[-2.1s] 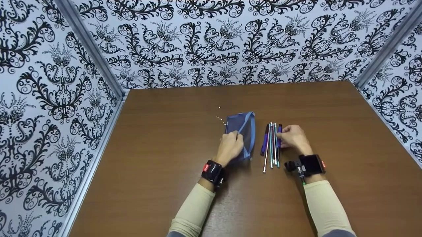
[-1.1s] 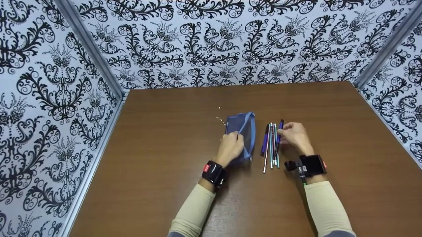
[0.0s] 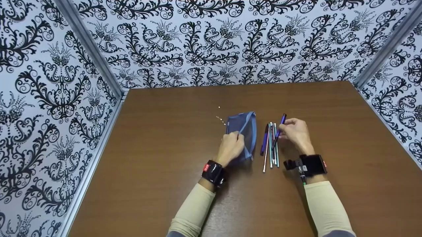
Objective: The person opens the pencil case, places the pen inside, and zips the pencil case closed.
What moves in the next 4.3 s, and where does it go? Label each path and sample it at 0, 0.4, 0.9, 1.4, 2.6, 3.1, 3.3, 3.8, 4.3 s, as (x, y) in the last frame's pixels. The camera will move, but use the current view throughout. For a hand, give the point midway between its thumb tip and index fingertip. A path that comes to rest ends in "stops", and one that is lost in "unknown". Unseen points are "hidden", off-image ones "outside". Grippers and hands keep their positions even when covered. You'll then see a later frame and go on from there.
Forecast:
purple pen: (280, 131) (280, 129) (279, 128) (279, 128) (278, 125) (277, 125) (275, 125) (274, 124) (272, 125)
right hand: (283, 127) (284, 125) (285, 124) (285, 123) (283, 121) (282, 121) (280, 121) (279, 121) (276, 121)

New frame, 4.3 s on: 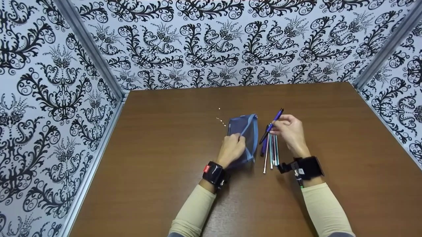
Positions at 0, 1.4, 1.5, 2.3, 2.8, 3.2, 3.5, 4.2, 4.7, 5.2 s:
purple pen: (272, 126) (263, 130) (262, 131) (258, 133) (255, 134) (252, 137) hidden hidden hidden hidden
right hand: (276, 122) (268, 127) (267, 127) (262, 130) (258, 132) (257, 133) (258, 133) (260, 132) (262, 132) (266, 131)

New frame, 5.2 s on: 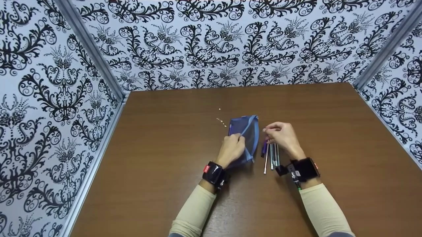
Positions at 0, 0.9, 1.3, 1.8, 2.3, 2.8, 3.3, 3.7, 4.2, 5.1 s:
right hand: (266, 132) (269, 136) (269, 138) (270, 139) (274, 139) (277, 140) (278, 141) stops

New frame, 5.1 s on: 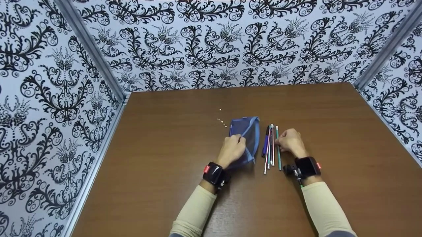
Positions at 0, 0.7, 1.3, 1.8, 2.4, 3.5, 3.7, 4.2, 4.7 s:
green and white striped pencil: (278, 148) (279, 148) (279, 145) (277, 142) (276, 140) (276, 133) (276, 132) stops
right hand: (279, 145) (282, 144) (278, 140) (277, 137) (278, 133) (282, 127) stops

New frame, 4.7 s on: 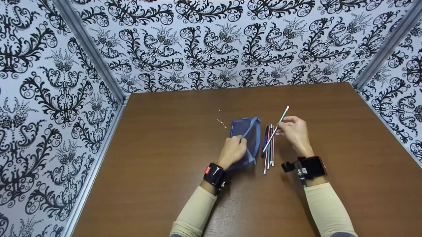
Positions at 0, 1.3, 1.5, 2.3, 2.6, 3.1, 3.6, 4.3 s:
green and white striped pencil: (276, 129) (274, 127) (274, 128) (270, 129) (269, 130) (267, 132) (265, 132) (264, 134)
right hand: (282, 124) (281, 123) (281, 123) (277, 124) (275, 125) (273, 127) (272, 128) (270, 129)

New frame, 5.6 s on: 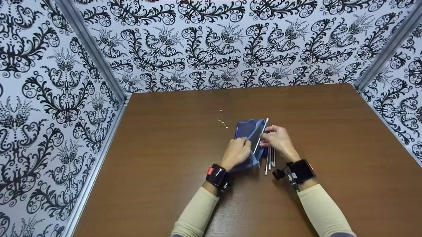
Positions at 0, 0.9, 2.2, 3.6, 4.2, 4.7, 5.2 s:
right hand: (264, 135) (262, 137) (259, 137) (275, 139) (276, 141) (277, 143) (277, 145)

